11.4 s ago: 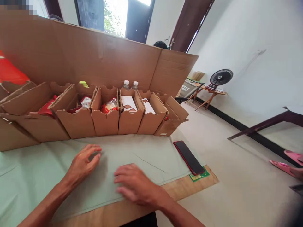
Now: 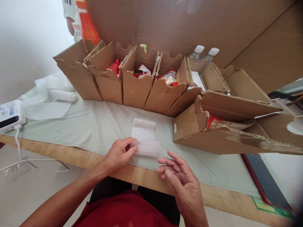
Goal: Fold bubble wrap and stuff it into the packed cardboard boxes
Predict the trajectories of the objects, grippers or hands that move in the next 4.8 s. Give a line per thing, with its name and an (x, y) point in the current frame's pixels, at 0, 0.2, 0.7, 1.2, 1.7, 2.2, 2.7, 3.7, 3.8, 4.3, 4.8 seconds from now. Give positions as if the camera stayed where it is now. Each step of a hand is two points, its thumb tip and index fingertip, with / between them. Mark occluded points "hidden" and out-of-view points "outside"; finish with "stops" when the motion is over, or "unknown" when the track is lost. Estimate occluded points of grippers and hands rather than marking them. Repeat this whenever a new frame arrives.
clear bubble wrap strip: (144, 139) (144, 139) (143, 137) (145, 139) (143, 141) (156, 158) outside (210, 135) (224, 132) (191, 132) (162, 132)
cardboard box with red snack packets: (232, 127) (232, 127) (232, 127) (232, 127) (232, 127) (232, 127) (232, 127) (242, 143) (236, 131) (219, 133) (169, 121)
left hand: (136, 147)/(139, 148) (136, 144)/(139, 137) (134, 154)/(141, 151) (138, 148)/(141, 142) (133, 142)/(135, 136) (149, 150)/(142, 134) (180, 153)/(201, 132) (200, 145)/(221, 146) (196, 144)/(225, 134) unknown
right hand: (167, 167)/(167, 152) (161, 163)/(156, 154) (150, 152)/(142, 150) (151, 154)/(145, 150) (151, 150)/(146, 144) (161, 171)/(157, 152) outside (207, 133)/(205, 138) (241, 130)/(233, 126) (263, 152)/(253, 145) (217, 147)/(211, 142)

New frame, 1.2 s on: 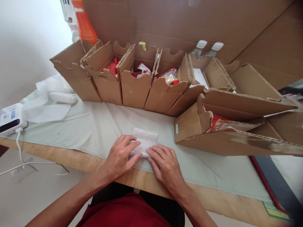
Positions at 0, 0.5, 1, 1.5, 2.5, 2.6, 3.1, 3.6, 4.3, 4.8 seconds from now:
clear bubble wrap strip: (144, 141) (143, 143) (156, 162) outside (215, 136) (231, 134) (194, 134) (162, 134) (191, 163) (266, 177)
cardboard box with red snack packets: (234, 128) (234, 128) (234, 128) (234, 128) (256, 144) (249, 131) (229, 134) (175, 122) (220, 161) (275, 165)
left hand: (138, 150)/(141, 144) (133, 144)/(135, 137) (149, 153)/(141, 135) (182, 156)/(204, 135) (203, 148)/(228, 149) (199, 147)/(232, 136) unknown
right hand: (152, 157)/(146, 152) (152, 152)/(146, 146) (162, 176)/(158, 155) outside (211, 135)/(209, 139) (250, 132)/(240, 127) (275, 156)/(263, 147) (222, 151)/(216, 144) (264, 184)/(251, 167) unknown

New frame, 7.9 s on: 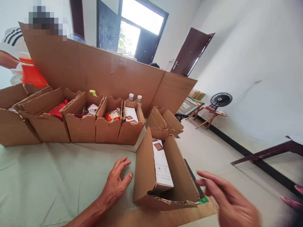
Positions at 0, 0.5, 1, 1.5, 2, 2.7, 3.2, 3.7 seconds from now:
cardboard box with white carton: (163, 172) (138, 157) (137, 153) (147, 149) (153, 147) (154, 145) (153, 143) (146, 142)
left hand: (128, 172)/(131, 163) (109, 150)/(114, 143) (99, 189)/(98, 165) (114, 174)/(113, 150) (116, 177)/(121, 154) (119, 188)/(122, 159) (119, 188)/(124, 160) (120, 194)/(129, 164)
right hand: (205, 183)/(200, 176) outside/(121, 198) (156, 167)/(158, 156) (154, 167)/(156, 161) (156, 168)/(159, 166) (161, 166)/(164, 162) (160, 162)/(162, 159) (153, 157)/(149, 142)

